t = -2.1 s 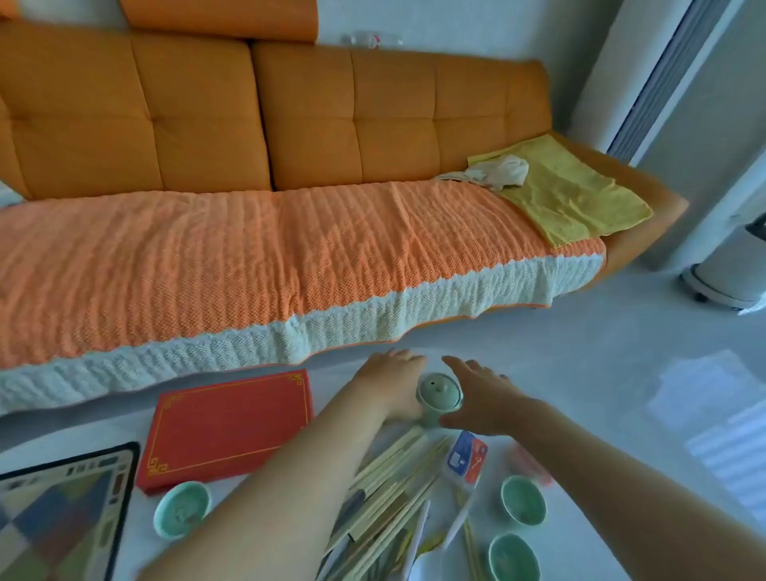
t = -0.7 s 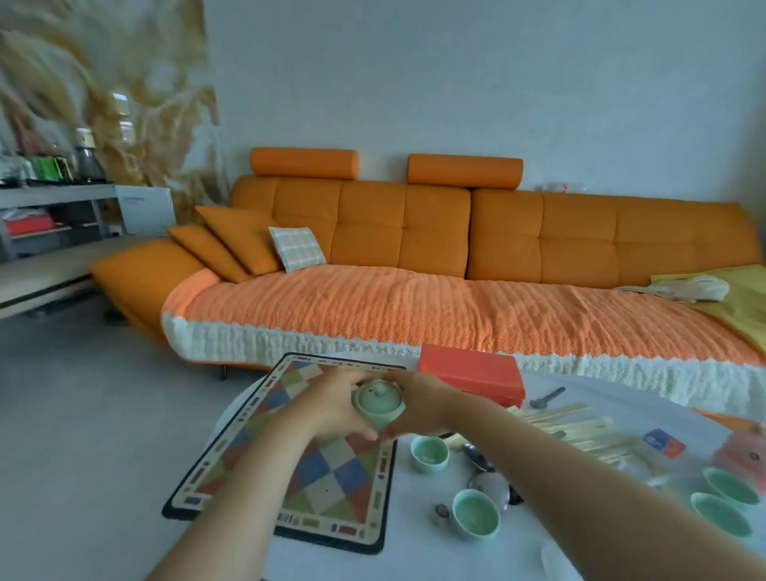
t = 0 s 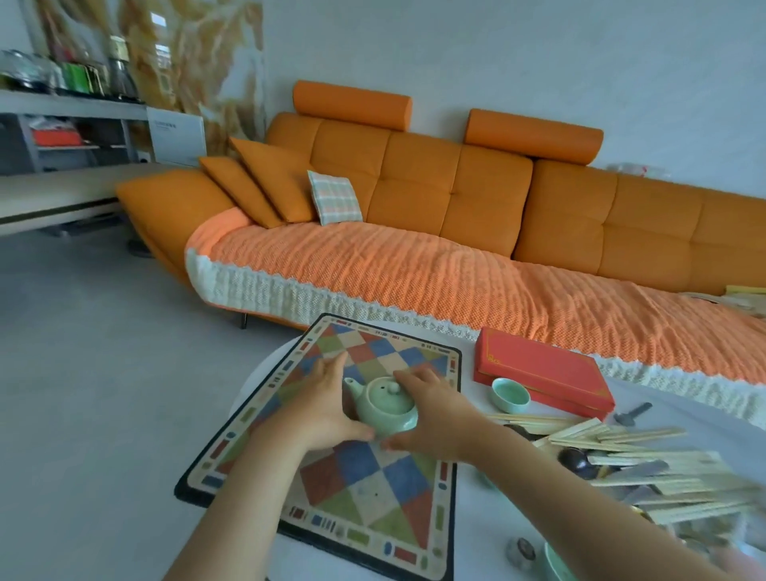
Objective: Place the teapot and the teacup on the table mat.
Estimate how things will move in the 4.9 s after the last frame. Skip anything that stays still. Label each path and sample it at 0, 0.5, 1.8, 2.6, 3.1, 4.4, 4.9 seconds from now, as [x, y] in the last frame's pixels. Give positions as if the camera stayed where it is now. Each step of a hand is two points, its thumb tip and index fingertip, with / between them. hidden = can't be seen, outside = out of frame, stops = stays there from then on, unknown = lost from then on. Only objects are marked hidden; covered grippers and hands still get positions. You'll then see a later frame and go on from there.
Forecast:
green ceramic teapot: [387, 405] [356, 351] [348, 333] stops
small green teacup: [486, 479] hidden [501, 464] [358, 383] [321, 362] [309, 354] [309, 354]
small green teacup: [510, 394] [510, 394] [511, 396] [419, 397] [374, 385] [370, 371] [370, 371]
left hand: [375, 431]/[345, 348] [345, 422]/[338, 382] [523, 487]/[520, 435] [370, 389]/[354, 370] [335, 366]/[321, 366] [678, 445]/[665, 415] outside
right hand: [382, 441]/[392, 367] [348, 374]/[369, 331] [505, 409]/[522, 381] [414, 407]/[429, 379] [359, 391]/[379, 364] [705, 458]/[681, 440] outside

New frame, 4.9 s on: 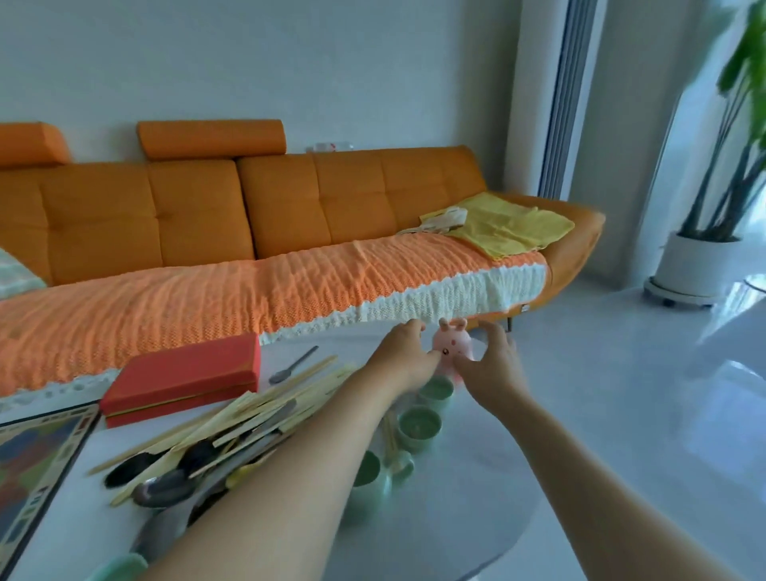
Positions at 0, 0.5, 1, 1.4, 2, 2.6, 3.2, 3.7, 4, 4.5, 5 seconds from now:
pink bunny-like toy: [452, 347] [448, 332] [297, 331] [51, 425] outside outside stops
small green teacup: [419, 428] [419, 428] [419, 428] [419, 428] [419, 428] [419, 428] [419, 428] [419, 428] [419, 428] [416, 409] [232, 368]
small green teacup: [436, 391] [436, 391] [436, 391] [436, 391] [436, 391] [436, 391] [436, 391] [436, 391] [436, 391] [432, 386] [303, 363]
left hand: [438, 346]/[424, 319] [448, 345]/[439, 313] [297, 341]/[279, 305] outside/[10, 397] outside outside outside [292, 407]/[294, 377] [429, 421]/[407, 372] [429, 425]/[412, 398] [254, 377]/[241, 346]
right hand: [449, 357]/[475, 327] [448, 335]/[460, 314] [285, 340]/[296, 316] [10, 455]/[48, 415] outside outside [18, 448]/[50, 406] [330, 378]/[306, 375] [451, 388]/[426, 367] [421, 407]/[426, 362] [278, 387]/[303, 333]

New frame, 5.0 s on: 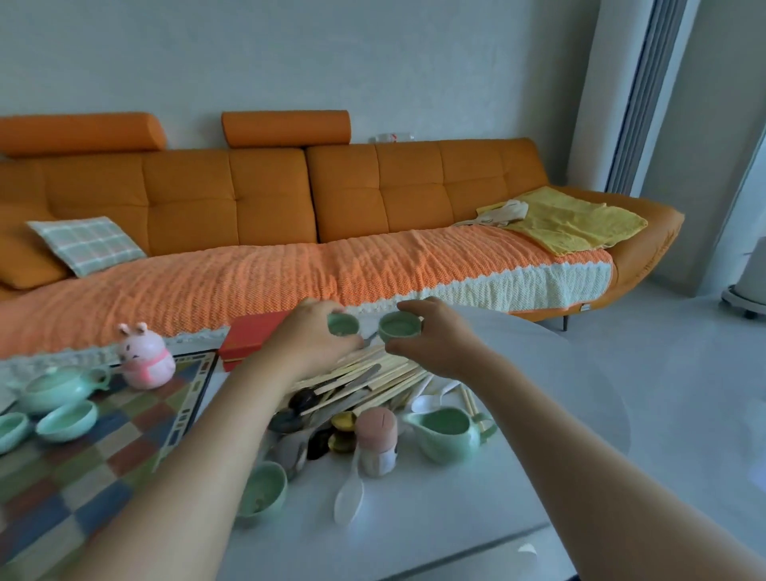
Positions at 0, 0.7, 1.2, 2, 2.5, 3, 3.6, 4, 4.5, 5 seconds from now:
small green teacup: [342, 326] [26, 482] outside outside outside stops
small green teacup: [400, 327] [103, 450] [43, 479] [7, 478] stops
green ceramic pitcher: [446, 432] [446, 432] [446, 432] [446, 432] [446, 432] [446, 432] [367, 361] [207, 380] [109, 429] [116, 421]
left hand: [365, 333]/[348, 308] [24, 494]/[15, 485] outside outside [250, 388]/[250, 382] [410, 445]/[402, 402] [344, 381]/[329, 332] [203, 389]/[201, 362] [40, 458]/[47, 427] [81, 432]/[87, 394]
right hand: [382, 344]/[399, 302] [71, 482]/[97, 418] [11, 511]/[53, 434] [6, 505]/[39, 426] [272, 392]/[256, 371] [438, 455]/[424, 392] [360, 386]/[362, 331] [193, 407]/[204, 359] [91, 459]/[113, 402] [110, 441]/[123, 376]

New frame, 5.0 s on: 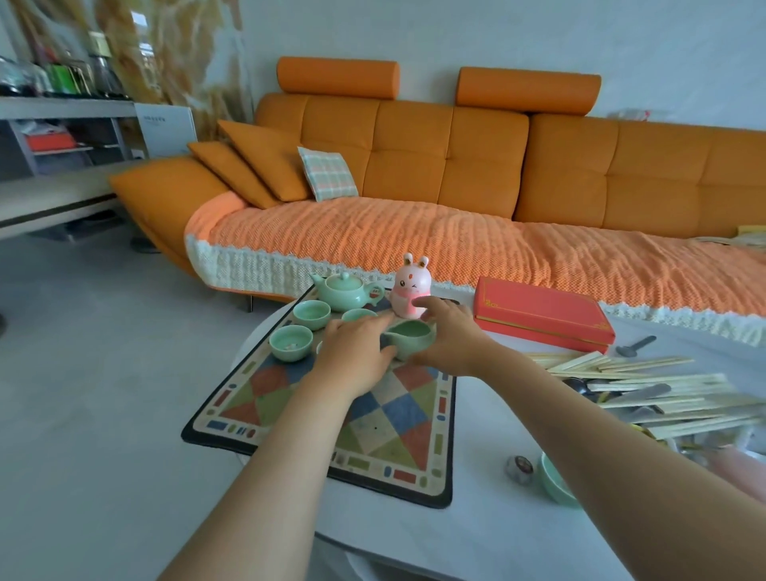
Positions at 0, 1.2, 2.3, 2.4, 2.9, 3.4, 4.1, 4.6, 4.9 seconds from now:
larger green teacup: [557, 479] [557, 479] [449, 407] [434, 409] [349, 400] [295, 377] [276, 375] stops
small round white container with dark label: [519, 468] [519, 468] [519, 468] [499, 456] [404, 398] [357, 400] [344, 406] [335, 411] [335, 411]
toothpick jar with pink lid: [740, 470] [740, 470] [740, 470] [740, 470] [740, 470] [740, 470] [740, 470] [740, 470] [751, 487]
left hand: [396, 339]/[399, 307] [523, 438]/[544, 424] [471, 439]/[457, 389] [451, 439]/[440, 395] [369, 427]/[340, 399] [302, 385]/[288, 369] [393, 345]/[387, 320] [697, 446]/[680, 419] [734, 494]/[723, 438]
right hand: [407, 355]/[415, 300] [571, 502]/[538, 429] [504, 463]/[481, 402] [513, 484]/[491, 448] [396, 418]/[381, 384] [349, 405]/[340, 396] [404, 404]/[392, 374] [699, 479]/[652, 427] [752, 471]/[713, 435]

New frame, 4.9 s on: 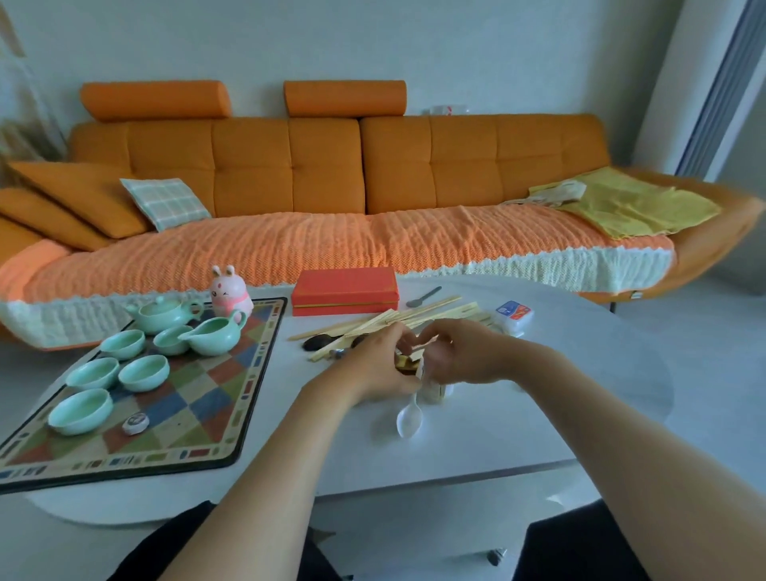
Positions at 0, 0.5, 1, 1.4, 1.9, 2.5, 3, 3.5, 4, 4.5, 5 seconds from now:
toothpick jar with pink lid: [438, 371] [352, 325] [221, 353] [187, 364] [175, 361] [181, 356] stops
small plastic box with blue and red label: [512, 315] [512, 315] [512, 315] [512, 315] [512, 315] [512, 315] [507, 309] [447, 288] [287, 309] [244, 313] [241, 305]
left hand: [423, 379]/[419, 345] [365, 345]/[351, 317] [203, 367]/[208, 336] [161, 369]/[142, 342] [149, 345]/[146, 322] [416, 308]/[416, 296] [498, 306]/[496, 299] [442, 287]/[435, 280] [270, 288]/[281, 290] [230, 289]/[233, 260] [220, 290]/[227, 264]
right hand: [432, 360]/[419, 345] [344, 333]/[349, 312] [214, 366]/[227, 337] [186, 382]/[199, 361] [189, 377]/[206, 351] [435, 309]/[422, 300] [497, 318]/[507, 301] [438, 308]/[437, 280] [294, 328]/[288, 301] [261, 325]/[255, 309] [265, 316]/[256, 306]

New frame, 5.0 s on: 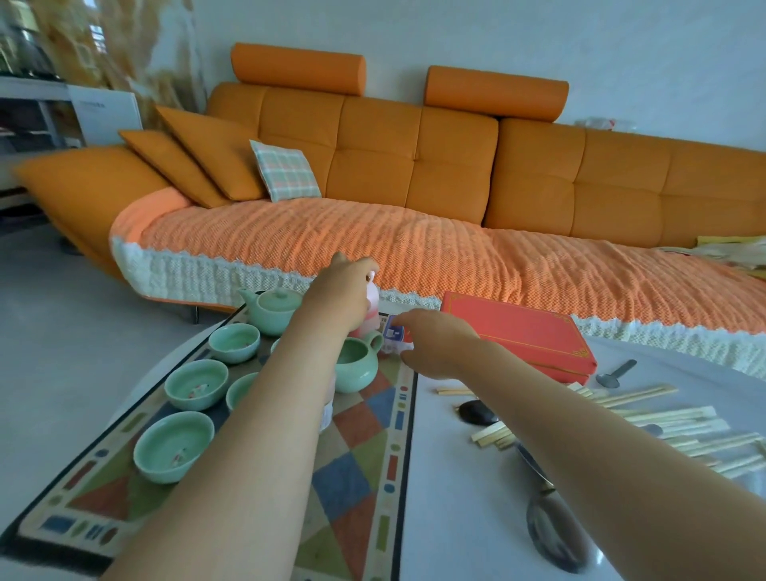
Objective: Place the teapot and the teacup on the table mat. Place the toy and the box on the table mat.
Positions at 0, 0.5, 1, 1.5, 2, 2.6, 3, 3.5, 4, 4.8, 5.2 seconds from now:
red box lid with gold trim: [518, 333] [518, 333] [518, 333] [518, 345] [519, 337] [521, 335] [529, 319] [540, 333] outside outside outside
left hand: [359, 299]/[374, 267] [448, 277]/[448, 250] [486, 366]/[472, 328] [473, 369]/[461, 314] [468, 366]/[460, 313] [464, 357]/[445, 319] [465, 354]/[445, 317] [483, 343]/[482, 306] [729, 424]/[703, 385] outside outside/[746, 462]
right hand: [406, 347]/[393, 328] [480, 333]/[477, 297] [506, 370]/[498, 328] [492, 383]/[473, 306] [489, 376]/[477, 308] [489, 369]/[480, 311] [499, 352]/[495, 292] [505, 366]/[494, 300] outside outside [763, 513]/[728, 472]

